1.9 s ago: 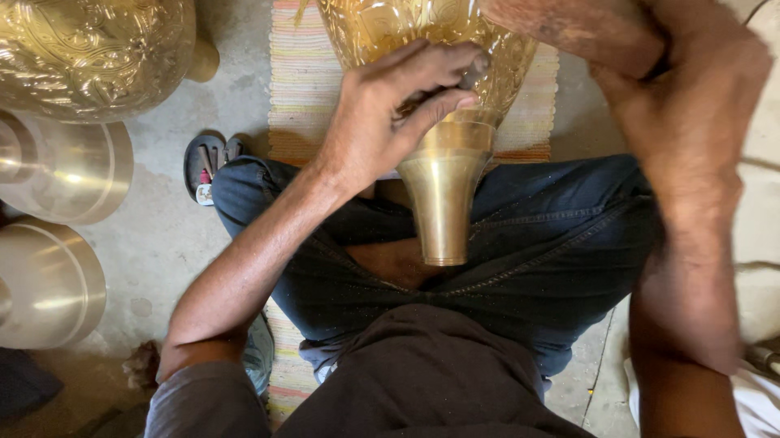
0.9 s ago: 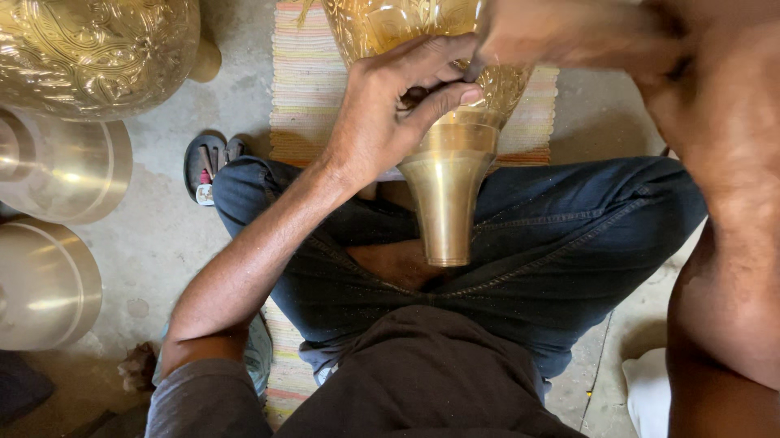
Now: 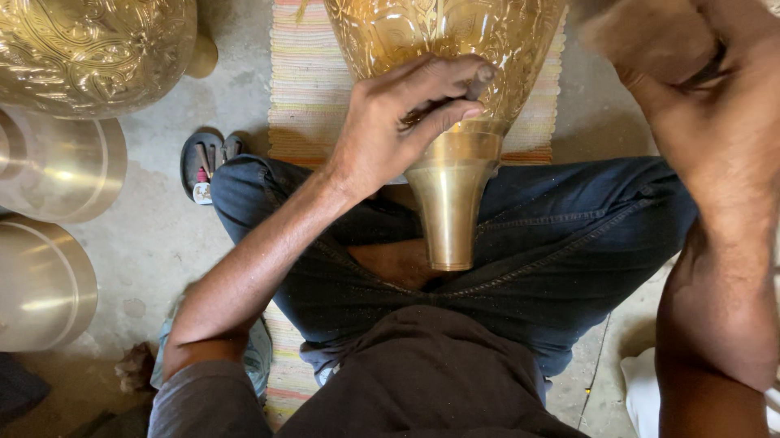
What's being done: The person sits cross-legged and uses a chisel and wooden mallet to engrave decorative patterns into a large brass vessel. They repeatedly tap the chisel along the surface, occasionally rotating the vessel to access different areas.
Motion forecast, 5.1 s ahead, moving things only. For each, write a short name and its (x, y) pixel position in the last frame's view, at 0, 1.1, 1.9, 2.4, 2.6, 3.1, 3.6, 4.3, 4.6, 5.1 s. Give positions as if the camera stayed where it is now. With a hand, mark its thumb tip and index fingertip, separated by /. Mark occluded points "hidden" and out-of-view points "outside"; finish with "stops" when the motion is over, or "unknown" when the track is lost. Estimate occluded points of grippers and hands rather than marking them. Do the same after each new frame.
wooden mallet stick: (652, 36) (589, 59) (599, 50) (632, 44) (615, 32) (659, 31) (586, 56) (580, 57) (592, 47) (647, 29)
right hand: (639, 82)/(669, 64) (637, 87)/(654, 65) (647, 76)/(666, 61) (625, 88)/(640, 52) (630, 81)/(646, 68) (634, 71)/(653, 58) (617, 88)/(635, 87) (637, 86)/(650, 64) (641, 69)/(661, 48) (620, 75)/(646, 43)

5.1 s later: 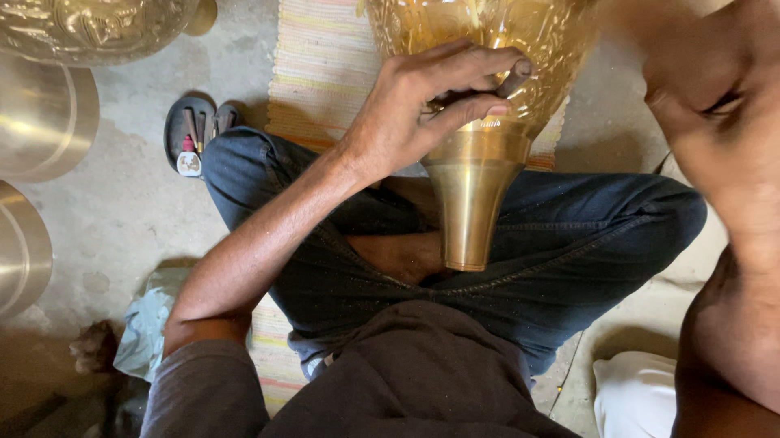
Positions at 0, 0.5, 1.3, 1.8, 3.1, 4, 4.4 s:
wooden mallet stick: (676, 51) (669, 54) (640, 48) (597, 75) (651, 45) (625, 46) (630, 46)
small metal chisel: (513, 80) (507, 83) (502, 83) (494, 93) (491, 86) (477, 89) (478, 91)
left hand: (496, 115)/(512, 62) (493, 117)/(507, 66) (485, 116)/(498, 72) (486, 119)/(492, 68) (476, 115)/(490, 74) (472, 116)/(479, 80) (468, 120)/(474, 82)
right hand: (642, 93)/(674, 64) (640, 92)/(665, 84) (659, 103)/(671, 102) (642, 101)/(665, 78) (669, 95)/(672, 72) (629, 87)/(657, 59) (626, 96)/(643, 89)

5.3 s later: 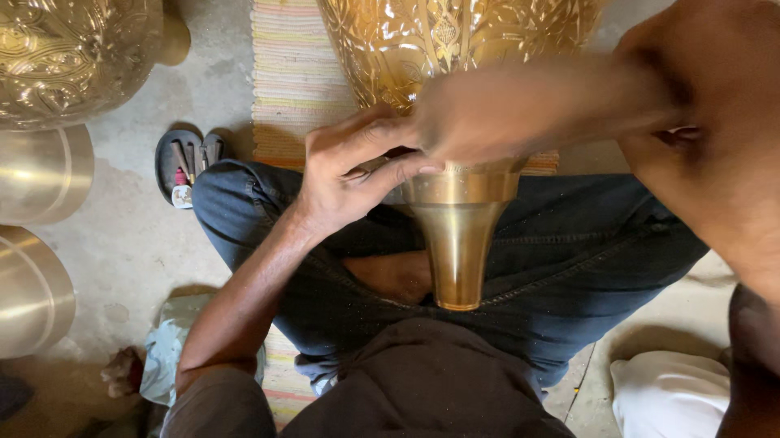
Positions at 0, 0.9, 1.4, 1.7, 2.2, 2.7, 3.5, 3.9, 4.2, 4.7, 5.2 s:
wooden mallet stick: (555, 105) (528, 116) (525, 115) (510, 114) (514, 112) (516, 118) (508, 109) (498, 124) (500, 111) (580, 71) (596, 98)
small metal chisel: hidden hidden hidden hidden hidden hidden hidden hidden hidden (374, 124) (527, 134)
left hand: (425, 170)/(422, 136) (417, 169)/(411, 136) (407, 161)/(403, 135) (414, 171)/(405, 142) (414, 173)/(404, 137) (409, 172)/(397, 137) (404, 172)/(400, 148) (401, 161)/(395, 134) (400, 171)/(392, 142) (381, 145)/(360, 112) (503, 156)/(522, 118)
right hand: (620, 119)/(615, 73) (623, 123)/(605, 72) (627, 135)/(604, 82) (615, 125)/(591, 83) (627, 119)/(603, 76) (625, 135)/(610, 84) (605, 129)/(586, 73) (593, 124)/(571, 68) (594, 126)/(571, 70) (607, 104)/(633, 56) (602, 129)/(634, 80)

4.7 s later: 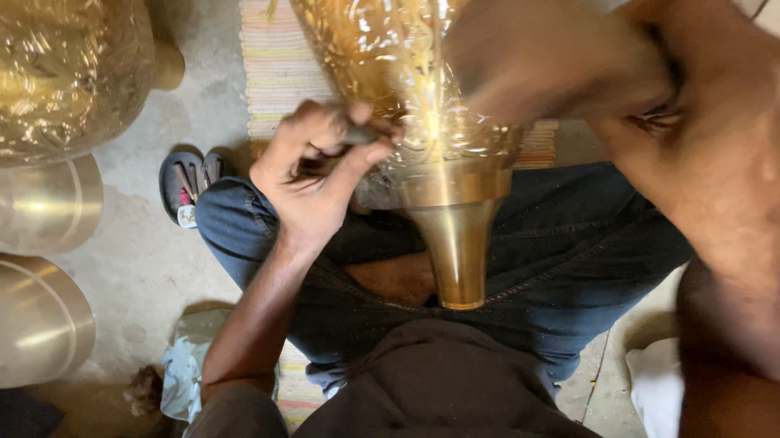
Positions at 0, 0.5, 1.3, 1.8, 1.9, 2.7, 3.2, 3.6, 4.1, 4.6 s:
wooden mallet stick: (563, 63) (585, 88) (565, 108) (557, 125) (544, 134) (577, 97) (551, 120) (556, 102) (545, 97) (546, 94)
small metal chisel: (363, 133) (518, 129) (494, 135) (484, 141) (475, 137) (487, 129) (481, 134) (485, 125) (478, 109) (479, 109)
left hand: (372, 152)/(349, 121) (496, 153)/(511, 114) (478, 160)/(491, 122) (475, 155)/(484, 131) (479, 151)/(475, 138) (482, 153)/(486, 112) (480, 155)/(480, 116) (476, 150)/(481, 113) (473, 131)/(479, 86) (473, 129)/(486, 81)
right hand: (594, 94)/(615, 44) (594, 118)/(621, 67) (568, 130)/(594, 101) (571, 139)/(601, 106) (580, 128)/(594, 106) (570, 136)/(600, 100) (572, 142)/(604, 115) (564, 136)/(588, 109) (571, 123)/(590, 94) (573, 121)/(591, 96)

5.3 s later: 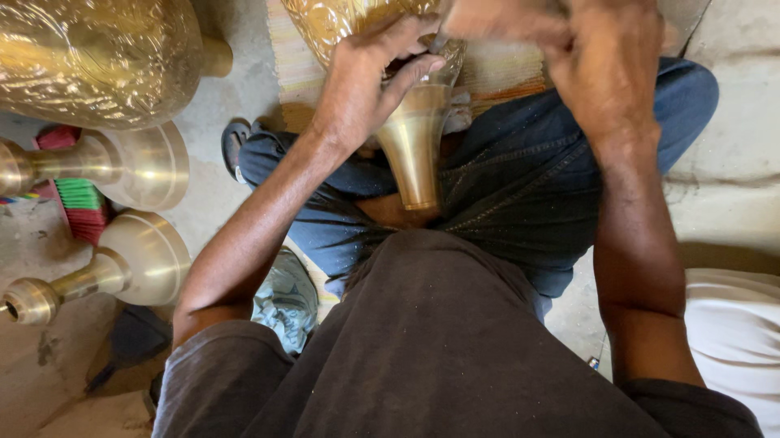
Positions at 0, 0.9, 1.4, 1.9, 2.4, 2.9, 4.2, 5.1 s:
wooden mallet stick: (512, 19) (499, 11) (550, 1) outside (495, 6) (487, 16) outside (476, 1)
small metal chisel: (439, 43) (433, 45) (435, 43) (432, 43) (428, 45) (427, 51) stops
left hand: (437, 66)/(434, 25) (436, 70)/(430, 38) (433, 67)/(430, 35) (433, 69)/(426, 34) (430, 71)/(424, 28) (431, 73)/(422, 35) (425, 77)/(416, 32) (425, 81)/(414, 38)
right hand: (545, 34)/(553, 16) (537, 30)/(549, 10) (540, 13)/(558, 17) (554, 21)/(573, 14) (559, 24)/(561, 26) (573, 17)/(581, 22) (575, 15)/(578, 8) (569, 21)/(576, 7)

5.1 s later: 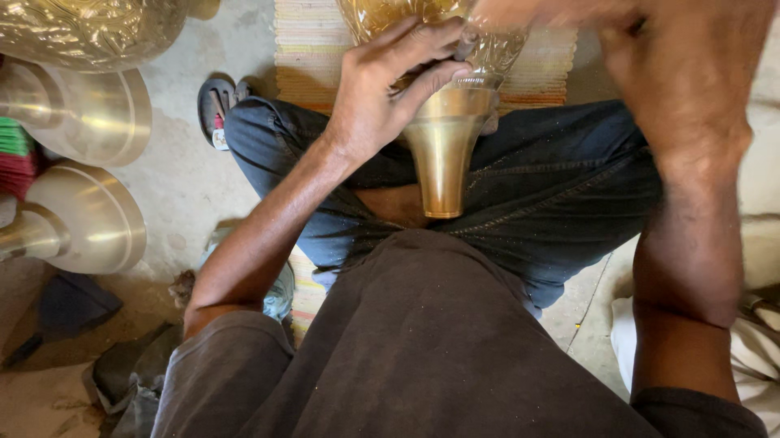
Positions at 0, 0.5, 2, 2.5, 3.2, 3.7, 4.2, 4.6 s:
wooden mallet stick: (555, 11) (622, 1) (558, 4) (558, 4) hidden hidden (554, 3) outside
small metal chisel: (464, 46) (463, 52) hidden hidden outside outside (387, 48) (499, 41)
large engraved brass vessel: (444, 46) (444, 46) (451, 7) outside outside outside stops
right hand: (617, 44)/(629, 31) (624, 21)/outside outside unknown

